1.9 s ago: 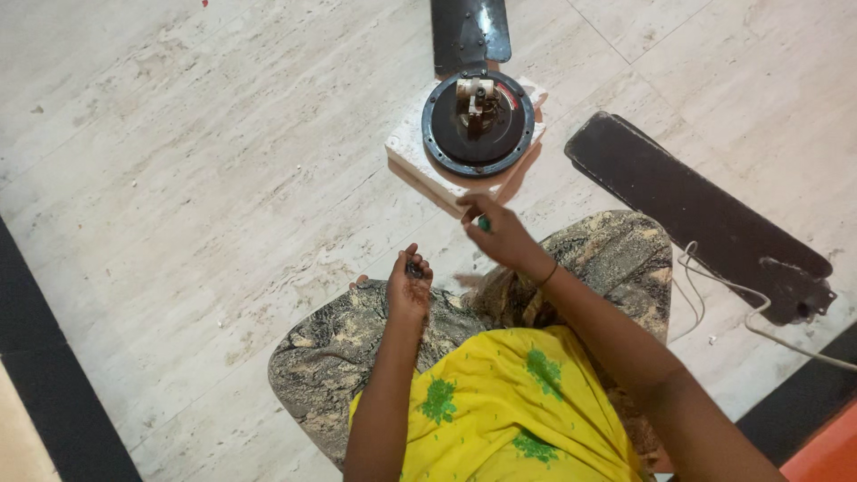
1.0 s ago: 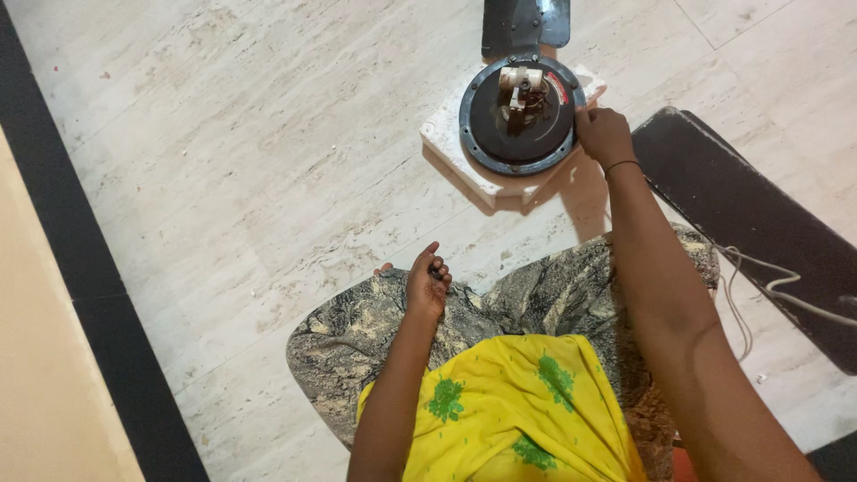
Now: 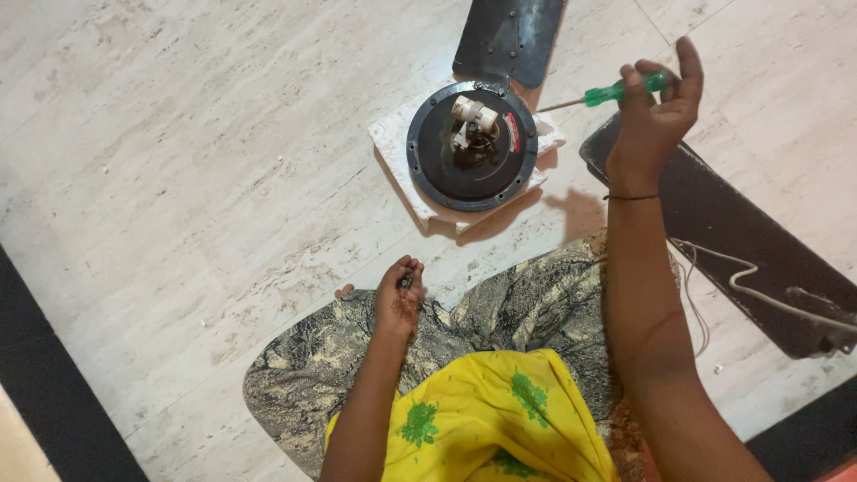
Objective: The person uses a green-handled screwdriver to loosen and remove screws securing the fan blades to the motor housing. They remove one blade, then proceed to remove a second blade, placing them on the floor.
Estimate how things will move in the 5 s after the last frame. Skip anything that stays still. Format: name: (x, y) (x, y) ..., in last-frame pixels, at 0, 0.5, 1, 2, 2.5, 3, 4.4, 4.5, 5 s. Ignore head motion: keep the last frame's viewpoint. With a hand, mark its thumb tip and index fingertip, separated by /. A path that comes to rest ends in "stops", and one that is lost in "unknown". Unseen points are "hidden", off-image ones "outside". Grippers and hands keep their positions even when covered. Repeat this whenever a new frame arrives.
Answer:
green-handled screwdriver: (603, 95) (568, 59) (537, 55) (526, 63) (498, 70) (464, 83) (497, 76) stops
right hand: (629, 84)/(670, 50) (607, 45)/(629, 14) (550, 47)/(564, 11) (542, 60)/(538, 29) (505, 69)/(493, 43) (467, 92)/(461, 66) (499, 68)/(492, 39) (498, 65)/(501, 37) (516, 72)/(512, 37)

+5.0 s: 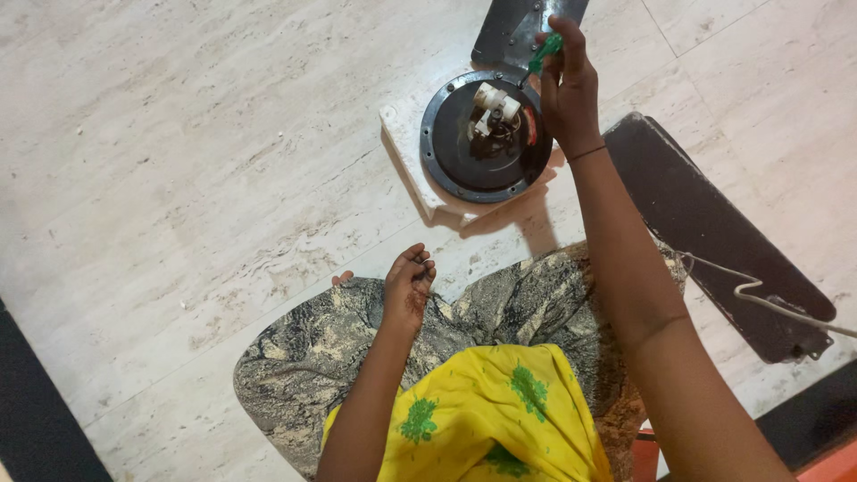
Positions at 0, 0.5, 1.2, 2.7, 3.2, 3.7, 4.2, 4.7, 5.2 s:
green-handled screwdriver: (538, 59) (546, 51) (550, 41) (548, 85) (542, 85) (541, 72) (542, 74) (537, 75) (535, 79)
bunch of small dark screws: (419, 262) (419, 266) (426, 268) (417, 279) (413, 269) (369, 225) (372, 228) stops
left hand: (422, 266)/(422, 249) (423, 268)/(423, 253) (429, 269)/(429, 253) (417, 267)/(419, 257) (409, 249)/(417, 244) (365, 205)/(373, 200) (369, 205)/(377, 200) stops
right hand: (551, 61)/(554, 24) (547, 28)/(569, 7) (536, 39)/(549, 15) (555, 71)/(563, 56) (548, 90)/(558, 75) (549, 80)/(559, 60) (552, 68)/(561, 49) (543, 64)/(554, 49) (539, 65)/(547, 52)

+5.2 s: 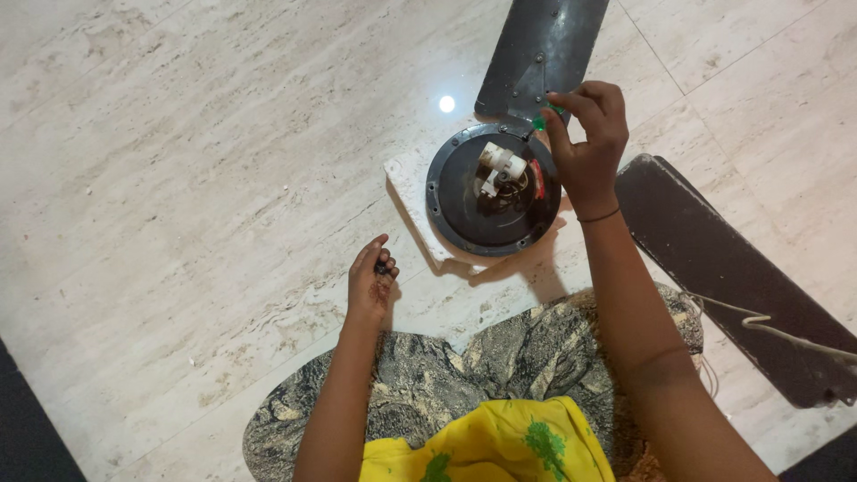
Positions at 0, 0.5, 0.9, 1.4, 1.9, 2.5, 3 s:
green-handled screwdriver: (541, 123) (544, 117) (543, 116) (542, 117) (542, 114) (541, 115) (578, 106)
left hand: (379, 245)/(387, 238) (377, 245)/(386, 238) (378, 244)/(387, 238) (377, 244)/(385, 238) (377, 244)/(386, 238) (372, 245)/(380, 238) (419, 217)/(418, 210)
right hand: (545, 110)/(552, 97) (562, 101)/(562, 85) (553, 105)/(554, 87) (557, 111)/(555, 87) (546, 109)/(552, 93) (559, 107)/(555, 82) (598, 108)/(599, 75)

